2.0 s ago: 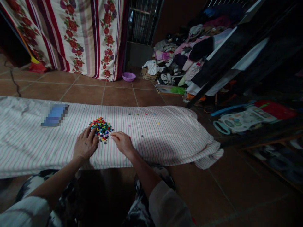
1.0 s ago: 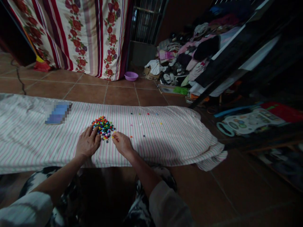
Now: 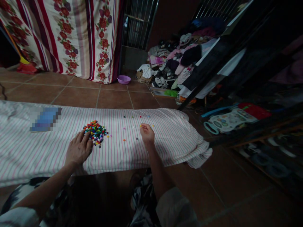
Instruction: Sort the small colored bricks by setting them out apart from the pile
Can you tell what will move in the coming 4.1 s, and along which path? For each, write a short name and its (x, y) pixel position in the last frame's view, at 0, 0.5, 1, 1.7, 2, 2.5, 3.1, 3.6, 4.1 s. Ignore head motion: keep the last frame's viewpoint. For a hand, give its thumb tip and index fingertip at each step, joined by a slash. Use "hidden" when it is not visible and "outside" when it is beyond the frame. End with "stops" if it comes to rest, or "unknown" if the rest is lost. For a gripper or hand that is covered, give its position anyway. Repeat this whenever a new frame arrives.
small yellow brick: (141, 127) (154, 125) stops
right hand: (141, 127)/(140, 125) (156, 126)/(155, 124) (156, 126)/(155, 125) (137, 121)/(135, 120) unknown

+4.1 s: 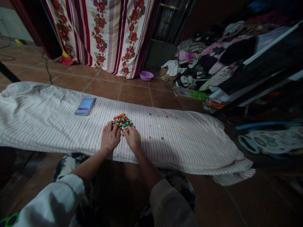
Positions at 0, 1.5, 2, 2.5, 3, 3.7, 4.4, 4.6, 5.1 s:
right hand: (125, 130)/(124, 129) (126, 130)/(125, 127) (127, 130)/(124, 127) (122, 131)/(120, 129) (131, 130)/(128, 126) (141, 133)/(139, 125) (133, 127)/(128, 120) (135, 121)/(133, 117) (127, 121)/(123, 120)

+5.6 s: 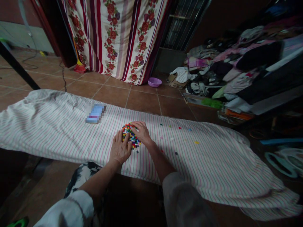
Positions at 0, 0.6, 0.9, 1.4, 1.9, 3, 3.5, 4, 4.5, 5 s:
left hand: (130, 143)/(128, 134) (130, 142)/(128, 134) (129, 142)/(128, 134) (129, 143)/(129, 136) (129, 145)/(129, 143) (133, 143)/(134, 134) (138, 138)/(140, 131) (144, 131)/(145, 129) (131, 141)/(135, 134) (127, 146)/(125, 134)
right hand: (132, 128)/(129, 125) (125, 128)/(125, 129) (133, 127)/(132, 128) (141, 131)/(137, 129) (133, 146)/(136, 135) (133, 147)/(136, 136) (133, 147)/(140, 135) (137, 145)/(141, 134) stops

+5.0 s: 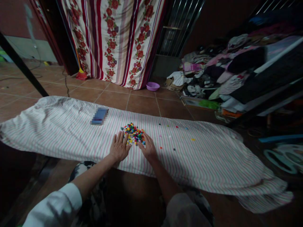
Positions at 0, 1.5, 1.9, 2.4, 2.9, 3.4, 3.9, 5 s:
right hand: (138, 142)/(141, 133) (142, 140)/(140, 136) (145, 137)/(141, 130) (143, 130)/(138, 127) (145, 128)/(140, 125) (137, 127)/(132, 126) (143, 132)/(138, 128) (139, 131)/(136, 129)

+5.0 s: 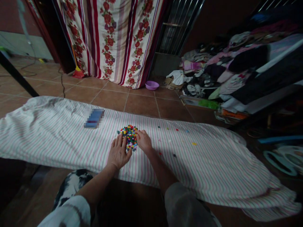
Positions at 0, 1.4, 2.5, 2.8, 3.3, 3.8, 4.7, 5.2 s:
small light blue brick: hidden (142, 145) (137, 150) (139, 151) (139, 150) (140, 150) (143, 149) (146, 148)
left hand: (129, 148)/(125, 137) (129, 148)/(125, 137) (129, 149)/(125, 137) (129, 149)/(124, 137) (129, 149)/(125, 137) (130, 151)/(133, 141) (129, 152)/(130, 141) (129, 151)/(128, 140)
right hand: (137, 135)/(134, 132) (143, 145)/(140, 142) (138, 152)/(136, 151) (140, 152)/(137, 151) (139, 151)/(137, 151) (140, 151)/(138, 150) (141, 151)/(139, 149) (145, 150)/(143, 147)

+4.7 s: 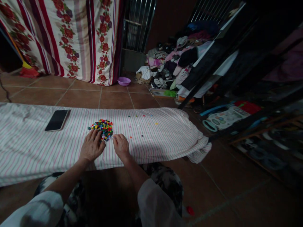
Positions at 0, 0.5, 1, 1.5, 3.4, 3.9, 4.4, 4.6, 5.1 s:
small light blue brick: (114, 136) (117, 135) (115, 137) (118, 133) (152, 114) stops
right hand: (114, 139)/(112, 138) (118, 137)/(116, 135) (117, 141)/(113, 138) (120, 138)/(117, 134) (155, 117)/(153, 113) (122, 122)/(118, 122) (109, 132)/(104, 132) (107, 133)/(103, 132) (102, 134)/(100, 134)

